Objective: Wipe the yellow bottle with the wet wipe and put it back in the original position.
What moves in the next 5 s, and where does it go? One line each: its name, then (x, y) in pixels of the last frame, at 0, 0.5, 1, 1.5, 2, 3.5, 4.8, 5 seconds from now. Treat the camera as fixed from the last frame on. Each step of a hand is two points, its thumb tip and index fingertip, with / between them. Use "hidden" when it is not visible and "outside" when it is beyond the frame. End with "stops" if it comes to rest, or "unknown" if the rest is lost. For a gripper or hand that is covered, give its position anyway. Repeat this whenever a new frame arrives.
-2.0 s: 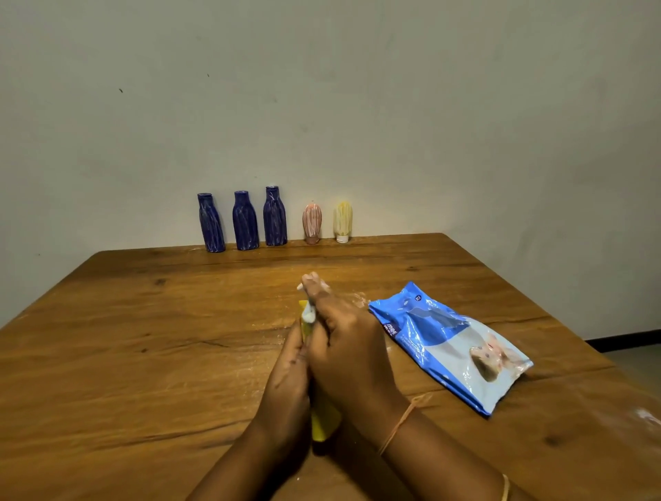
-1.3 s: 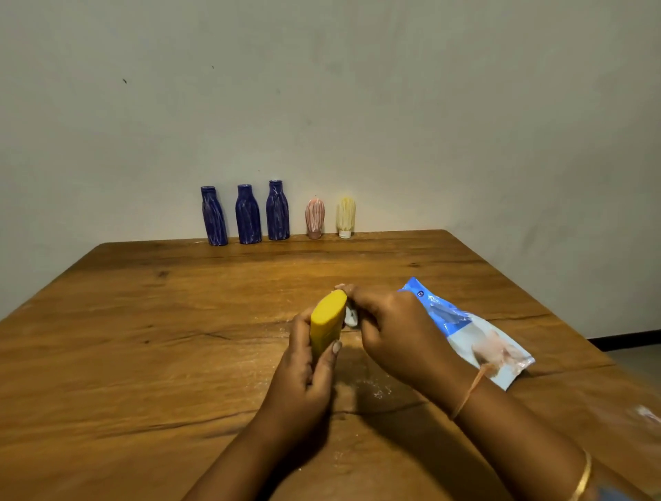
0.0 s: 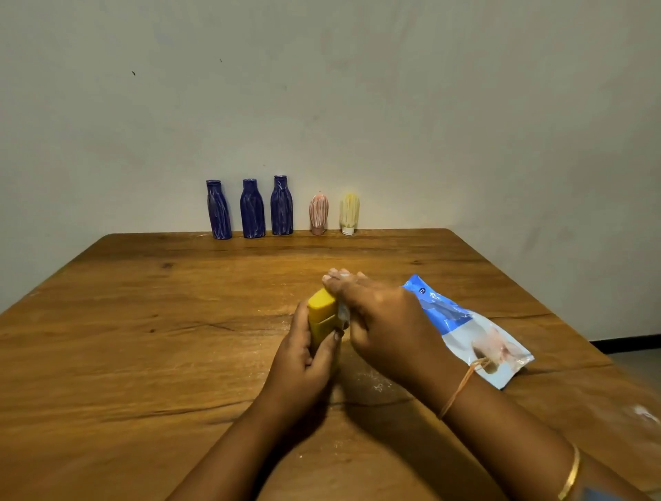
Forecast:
yellow bottle: (323, 318) (317, 321) (326, 319) (325, 318) (310, 321) (301, 290) (296, 309) (295, 308)
crumpled wet wipe: (343, 312) (331, 314) (348, 306) (346, 308) (352, 295) hidden (305, 291) (280, 292)
left hand: (338, 335)/(338, 300) (339, 335)/(335, 285) (341, 334)/(335, 297) (341, 333)/(332, 290) (322, 315)/(314, 296) (281, 301)/(306, 296) (288, 305)/(304, 294) (288, 303)/(313, 291)
right hand: (349, 304)/(326, 276) (344, 311)/(317, 281) (352, 309)/(331, 280) (350, 302)/(329, 272) (375, 283)/(347, 268) (271, 338)/(264, 306) (310, 291)/(295, 257) (277, 326)/(265, 298)

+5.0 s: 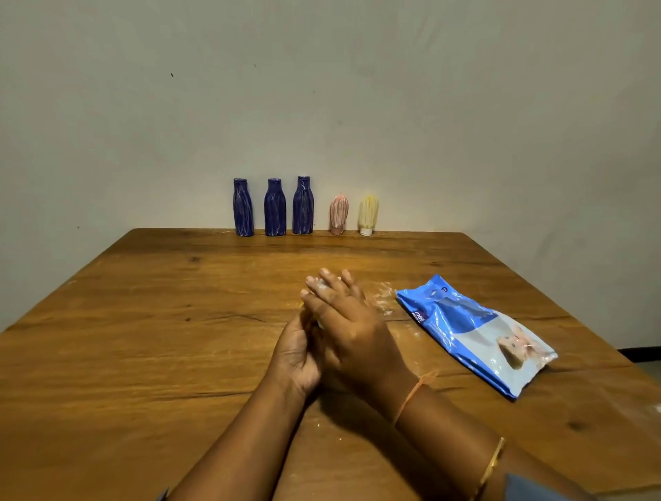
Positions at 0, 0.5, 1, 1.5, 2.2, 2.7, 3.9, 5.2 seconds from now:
yellow bottle: (332, 301) (334, 297) (327, 311) (339, 314) (322, 306) (293, 295) (297, 288) (276, 274)
crumpled wet wipe: (321, 283) (334, 292) (325, 310) (336, 294) (337, 321) (338, 340) (346, 294) (357, 280)
left hand: (330, 293)/(349, 285) (333, 298)/(347, 301) (322, 281)/(360, 289) (331, 294)/(349, 292) (305, 283)/(325, 289) (275, 280)/(270, 294) (315, 294)/(287, 286) (291, 285)/(262, 281)
right hand: (319, 315)/(306, 289) (342, 288)/(314, 271) (334, 313)/(308, 278) (350, 309)/(337, 272) (334, 328)/(322, 298) (341, 339)/(326, 318) (346, 302)/(334, 280) (368, 286)/(354, 271)

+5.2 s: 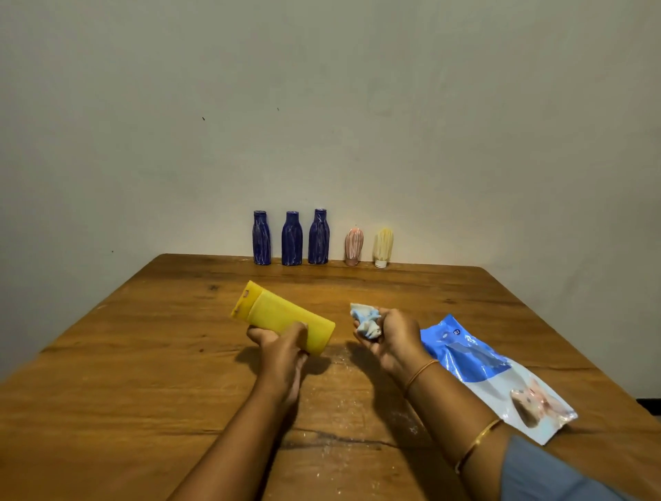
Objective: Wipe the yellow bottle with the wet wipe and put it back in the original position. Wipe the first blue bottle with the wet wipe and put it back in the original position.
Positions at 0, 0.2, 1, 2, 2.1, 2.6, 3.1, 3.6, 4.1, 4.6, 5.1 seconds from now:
yellow bottle: (284, 317) (257, 291) (224, 236) (231, 233) stops
crumpled wet wipe: (366, 321) (349, 317) (322, 296) (323, 296) (323, 296) (323, 295) (329, 295) (337, 306) (304, 342) (299, 338) hidden
dark blue bottle: (261, 239) (261, 239) (261, 239) (261, 239) (261, 239) (265, 240) (249, 259) (300, 338) (295, 352) (310, 348) (327, 343)
left hand: (300, 323)/(273, 318) (278, 281)/(243, 288) (242, 240)/(214, 228) (249, 249)/(214, 231) (246, 252)/(208, 228) (259, 220)/(261, 202) (237, 242)/(234, 231) (260, 330)/(264, 322) (285, 364)/(280, 340) (289, 364)/(281, 343) (283, 370)/(285, 345)
right hand: (376, 327)/(363, 312) (361, 316)/(347, 309) (331, 284)/(327, 296) (330, 283)/(322, 293) (330, 283)/(323, 294) (331, 281)/(323, 291) (339, 286)/(328, 284) (338, 304)/(324, 290) (306, 329)/(301, 327) (299, 350)/(291, 320) (290, 359)/(275, 327)

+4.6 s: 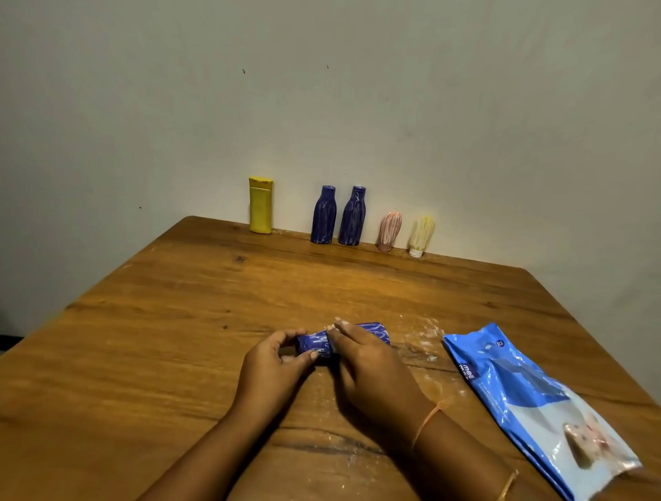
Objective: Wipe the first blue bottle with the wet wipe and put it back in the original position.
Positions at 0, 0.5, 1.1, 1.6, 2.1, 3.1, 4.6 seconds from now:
dark blue bottle: (339, 340) (358, 337) (355, 336) (358, 336) (347, 337) (348, 339) (369, 335)
right hand: (332, 347)/(325, 312) (320, 353)/(307, 316) (309, 359)/(299, 320) (322, 359)/(316, 319) (338, 348)/(333, 308) (378, 339)/(377, 299) (330, 350)/(323, 312)

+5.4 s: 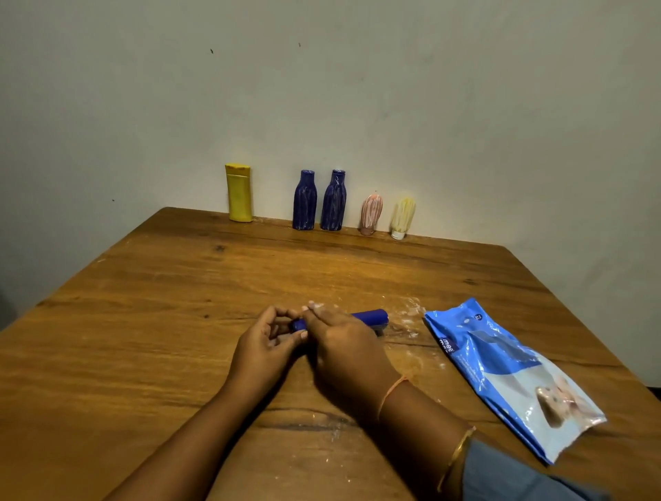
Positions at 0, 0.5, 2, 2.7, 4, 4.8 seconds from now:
dark blue bottle: (353, 319) (338, 324) (353, 327) (355, 326) (336, 330) (342, 331)
right hand: (309, 338)/(299, 300) (324, 327)/(319, 289) (306, 336)/(294, 294) (320, 336)/(309, 295) (342, 349)/(335, 309) (373, 331)/(367, 294)

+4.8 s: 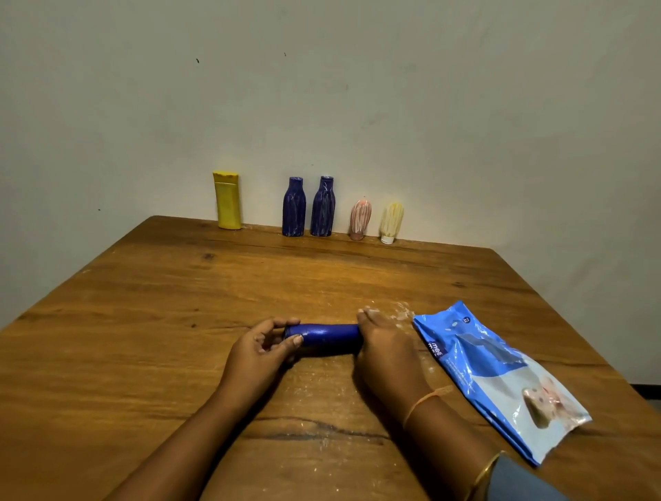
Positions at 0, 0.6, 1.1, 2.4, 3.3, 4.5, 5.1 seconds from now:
left hand: (299, 342)/(303, 322) (300, 358)/(299, 324) (301, 345)/(300, 327) (302, 344)/(301, 331) (306, 359)/(302, 331) (305, 351)/(306, 332) (295, 325)/(300, 346)
right hand: (362, 337)/(356, 299) (352, 329)/(352, 288) (359, 331)/(356, 290) (341, 334)/(334, 295) (322, 341)/(314, 301) (326, 352)/(320, 310) (329, 344)/(322, 306)

